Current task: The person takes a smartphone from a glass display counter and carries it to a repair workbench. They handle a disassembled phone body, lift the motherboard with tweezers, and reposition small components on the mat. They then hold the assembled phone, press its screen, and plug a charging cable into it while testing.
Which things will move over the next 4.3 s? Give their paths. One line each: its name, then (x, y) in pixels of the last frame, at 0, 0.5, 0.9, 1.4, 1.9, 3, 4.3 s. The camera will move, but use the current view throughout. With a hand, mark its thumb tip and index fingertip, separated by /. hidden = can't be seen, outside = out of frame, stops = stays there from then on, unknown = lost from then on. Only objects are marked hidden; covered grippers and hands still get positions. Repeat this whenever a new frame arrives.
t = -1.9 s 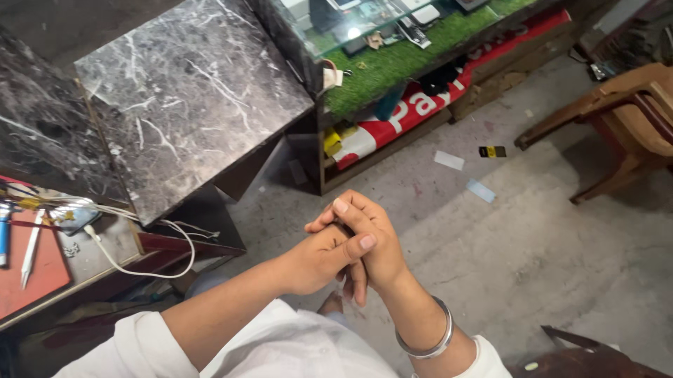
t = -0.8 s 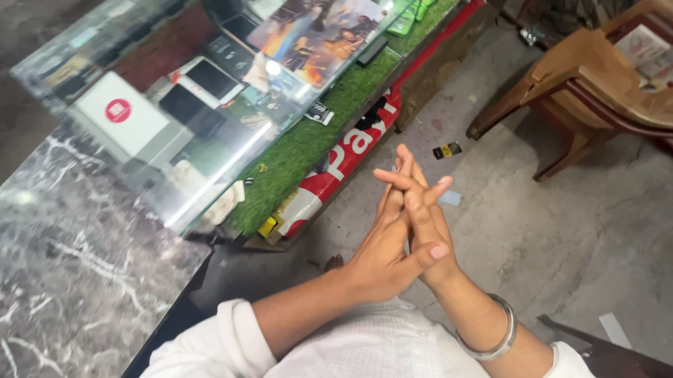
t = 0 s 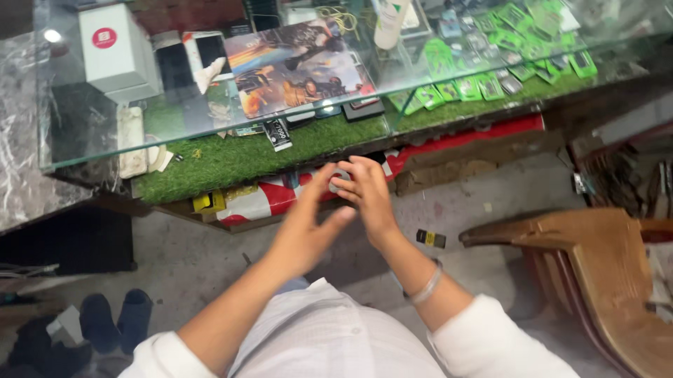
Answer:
purple-backed smartphone: hidden hidden hidden hidden hidden (311, 199) outside
left hand: (351, 215)/(332, 165) (248, 162)/(243, 148) (306, 150)/(310, 134) (317, 141)/(305, 112) (308, 170)/(289, 138) (298, 217)/(281, 198) outside
right hand: (362, 167)/(352, 157) (290, 119)/(290, 87) (310, 127)/(312, 105) (319, 141)/(317, 125) (292, 127)/(299, 99) (329, 210)/(313, 187) outside

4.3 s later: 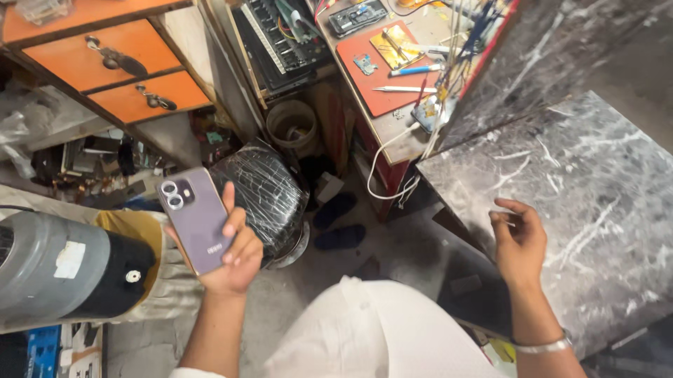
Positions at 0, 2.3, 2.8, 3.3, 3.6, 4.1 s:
purple-backed smartphone: (197, 220) outside outside outside outside outside
left hand: (159, 232)/(231, 188) outside outside outside (346, 6)/outside (375, 71)/(384, 55)

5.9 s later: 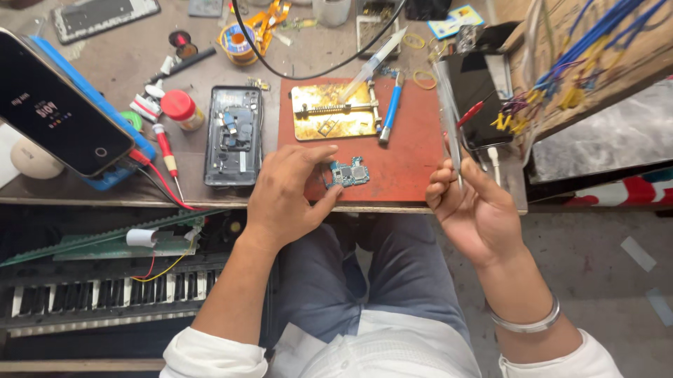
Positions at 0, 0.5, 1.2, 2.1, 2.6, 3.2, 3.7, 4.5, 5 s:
slim silver metal tool: (451, 131) (420, 175) (510, 186) (452, 149) (454, 187) (431, 177) (496, 166) (448, 125) (452, 130)
thin red tool: (469, 114) (469, 114) (456, 171) (437, 100) (472, 109) stops
left hand: (337, 191)/(334, 148) (340, 192)/(330, 152) (345, 193)/(335, 159) (345, 190)/(335, 157) (345, 185)/(336, 154) (344, 176)/(335, 143) stops
right hand: (471, 164)/(457, 152) (390, 173)/(394, 162) (490, 168)/(477, 169) (427, 127)/(435, 121) (406, 171)/(419, 175) (389, 143)/(390, 135) (437, 121)/(429, 92) (427, 122)/(446, 102) (465, 125)/(500, 89)

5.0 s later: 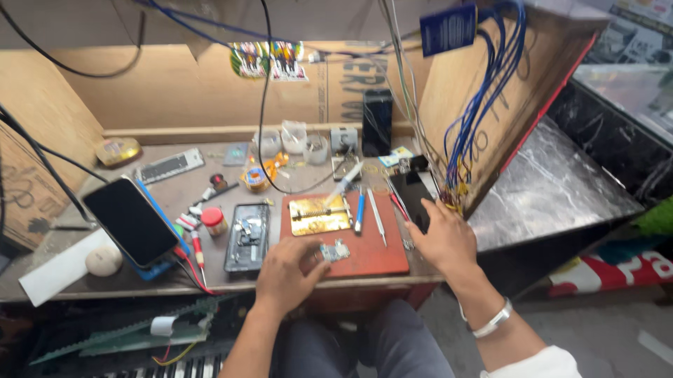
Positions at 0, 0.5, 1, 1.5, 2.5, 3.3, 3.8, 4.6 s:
black smartphone: (414, 200) (411, 199) (398, 210) (342, 236) (306, 228) (302, 230) (305, 230) (308, 232)
white charging cable: hidden hidden hidden (443, 297) (419, 301) (421, 301) (401, 325) (412, 318)
left hand: (326, 267)/(317, 246) (326, 267)/(319, 246) (323, 260)/(314, 229) (315, 243)/(303, 219) (312, 243)/(307, 223) stops
right hand: (409, 224)/(427, 199) (401, 226)/(419, 201) (393, 239)/(420, 213) (340, 275)/(369, 239) (356, 269)/(349, 251) (360, 269)/(352, 251) (412, 292)/(411, 283) (461, 254)/(460, 246)

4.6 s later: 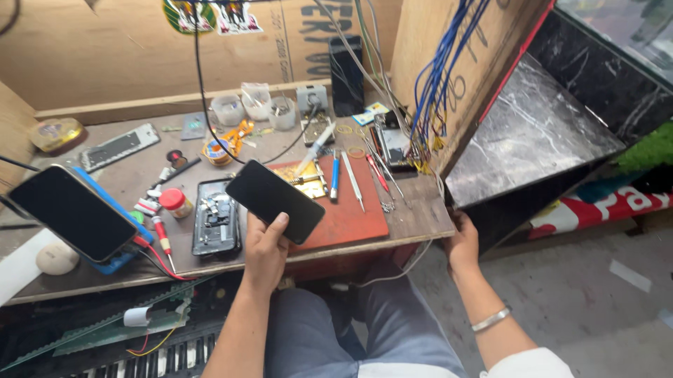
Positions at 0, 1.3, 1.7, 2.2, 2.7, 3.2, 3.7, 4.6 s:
black smartphone: (276, 202) (276, 203) (276, 204) (280, 202) (276, 203) (275, 202) (274, 200) (299, 200)
white charging cable: (448, 210) (486, 284) (449, 228) (371, 238) (342, 250) (343, 251) (342, 249) (343, 275)
left hand: (283, 217)/(277, 195) (284, 218)/(275, 194) (284, 220)/(273, 193) (287, 212)/(277, 194) (281, 209)/(280, 196) (287, 212)/(277, 199) (292, 214)/(278, 197) (302, 213)/(303, 193)
right hand: (441, 208)/(441, 200) (499, 277)/(501, 267) (460, 235)/(458, 209) (355, 238)/(351, 218) (326, 235)/(318, 240) (327, 236)/(320, 245) (326, 232)/(319, 243) (318, 202)/(310, 199)

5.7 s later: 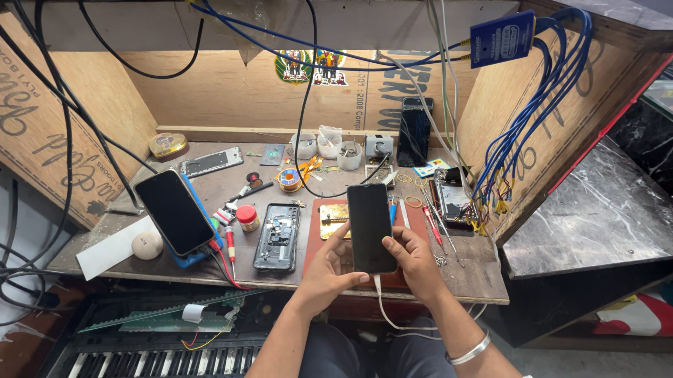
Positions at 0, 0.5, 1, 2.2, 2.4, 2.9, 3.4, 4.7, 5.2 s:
right hand: (386, 240)/(377, 234) (386, 240)/(377, 234) (386, 240)/(377, 234) (386, 231)/(379, 226) (387, 230)/(379, 225) (388, 231)/(380, 226) (389, 232)/(382, 227) (379, 243)/(388, 215) (383, 251)/(396, 221)

